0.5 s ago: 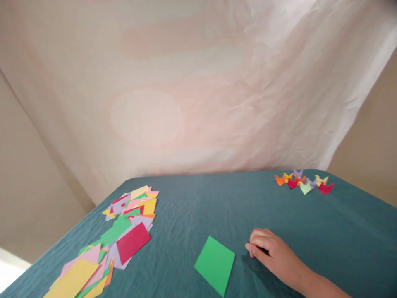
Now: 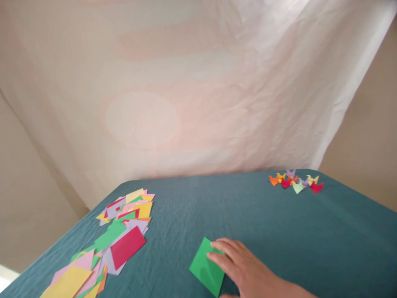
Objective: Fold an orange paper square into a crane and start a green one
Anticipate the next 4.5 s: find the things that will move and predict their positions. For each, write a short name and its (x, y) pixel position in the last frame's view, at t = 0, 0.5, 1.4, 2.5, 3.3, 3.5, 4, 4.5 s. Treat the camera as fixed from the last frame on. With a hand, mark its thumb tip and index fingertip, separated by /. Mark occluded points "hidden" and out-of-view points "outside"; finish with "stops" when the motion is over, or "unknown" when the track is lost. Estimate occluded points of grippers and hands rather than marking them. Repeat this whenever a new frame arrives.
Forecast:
green paper square: (208, 266) (218, 231) (226, 220) (229, 222) (231, 221) (230, 222) (228, 219) (231, 216)
right hand: outside/(209, 262) (230, 231)/(226, 236) (246, 231)/(230, 218) (244, 220)/(242, 222) (246, 216)/(245, 224) (246, 218)/(244, 225) (250, 215)/(244, 211) (240, 224)/(237, 224)

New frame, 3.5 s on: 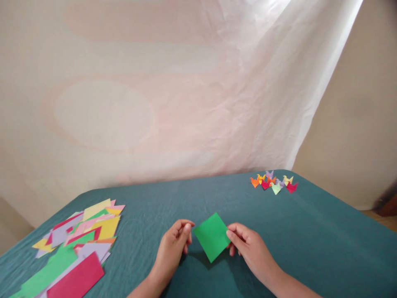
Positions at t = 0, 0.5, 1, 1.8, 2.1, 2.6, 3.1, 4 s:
green paper square: (212, 237) (210, 233) (213, 229) (209, 242) (210, 245) (211, 245) (213, 246) (214, 249)
left hand: (192, 226)/(194, 227) (197, 229)/(196, 233) (205, 240)/(206, 231) (216, 252)/(214, 233) (218, 253)/(219, 245) (219, 250)/(223, 247) (216, 246)/(221, 245) (216, 243)/(224, 252)
right hand: (229, 232)/(227, 240) (233, 228)/(227, 222) (223, 241)/(220, 240) (222, 241)/(219, 246) (222, 241)/(222, 247) (223, 241)/(225, 250) (221, 246)/(223, 255) (223, 245)/(223, 253)

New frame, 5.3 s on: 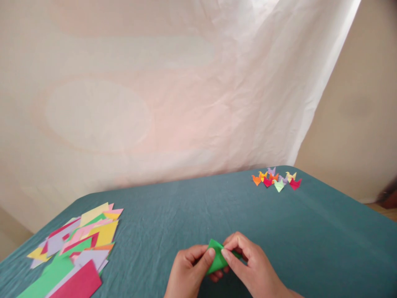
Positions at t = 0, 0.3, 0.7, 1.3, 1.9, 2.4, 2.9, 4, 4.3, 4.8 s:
green paper square: (216, 257) (216, 257) (216, 257) (216, 261) (211, 227) (207, 226) stops
left hand: (217, 249)/(228, 262) (217, 248)/(227, 262) (217, 248)/(224, 255) (216, 248)/(224, 260) (207, 222)/(207, 226) (204, 223)/(204, 223) (204, 225)/(211, 224) (204, 236)/(211, 223) (204, 235)/(211, 223) (199, 235)/(210, 224)
right hand: (225, 252)/(227, 260) (224, 250)/(224, 249) (223, 250)/(226, 262) (225, 253)/(214, 251) (217, 221)/(216, 225) (215, 221)/(214, 225) (218, 222)/(210, 229) (219, 236)/(208, 237) (219, 236)/(210, 238) (221, 234)/(216, 239)

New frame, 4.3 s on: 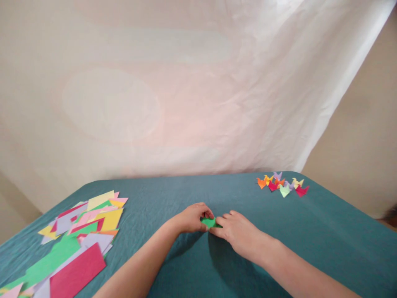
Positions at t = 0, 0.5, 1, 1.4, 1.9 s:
left hand: (206, 230)/(213, 220) (201, 230)/(213, 220) (196, 231)/(208, 220) (194, 232)/(204, 219) (194, 222)/(199, 216)
right hand: (221, 233)/(212, 234) (223, 231)/(218, 236) (230, 229)/(222, 235) (234, 229)/(225, 234) (228, 219)/(223, 221)

